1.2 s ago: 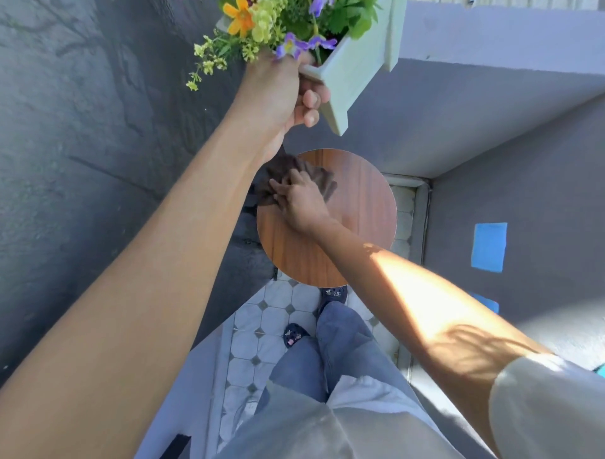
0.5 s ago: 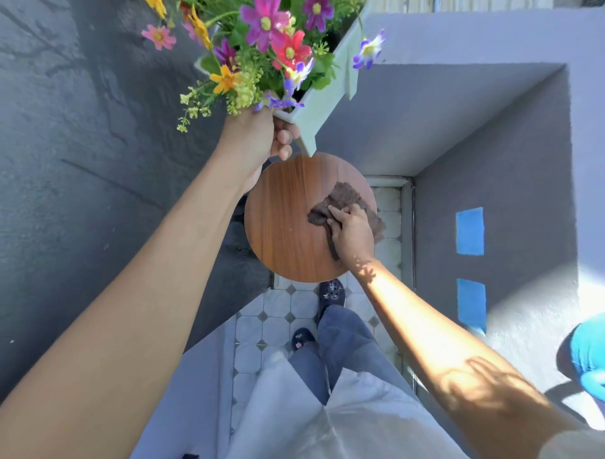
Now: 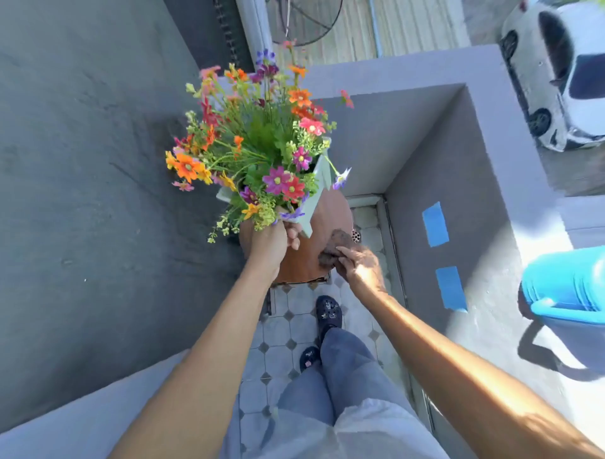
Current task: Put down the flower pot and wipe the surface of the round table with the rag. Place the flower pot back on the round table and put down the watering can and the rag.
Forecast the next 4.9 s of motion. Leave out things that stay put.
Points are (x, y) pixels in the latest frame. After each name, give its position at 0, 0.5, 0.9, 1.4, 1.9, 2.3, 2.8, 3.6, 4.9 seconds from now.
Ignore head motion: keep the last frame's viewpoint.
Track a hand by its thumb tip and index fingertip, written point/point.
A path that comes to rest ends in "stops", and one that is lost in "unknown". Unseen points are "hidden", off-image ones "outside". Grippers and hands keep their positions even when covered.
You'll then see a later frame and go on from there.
white flower pot with colorful flowers: (265, 161) (268, 212) (282, 216) (290, 218) (290, 218) (290, 218) (290, 218) (290, 218) hidden
brown rag: (337, 249) (369, 285) (404, 313) (519, 334) outside outside outside (406, 279) (378, 265)
blue watering can: (572, 289) (572, 289) (572, 289) (572, 289) (592, 273) (572, 265) (485, 268) (367, 255) (368, 257)
left hand: (272, 225)/(290, 219) (312, 263)/(324, 257) (329, 271)/(330, 261) (439, 270)/(442, 276) outside outside (575, 254)/(581, 283) (376, 249)/(372, 263) (371, 266)/(371, 268)
right hand: (344, 260)/(339, 252) (381, 288)/(378, 273) (415, 318)/(414, 299) (532, 336)/(544, 310) outside outside outside (413, 276)/(411, 270) (387, 265)/(383, 263)

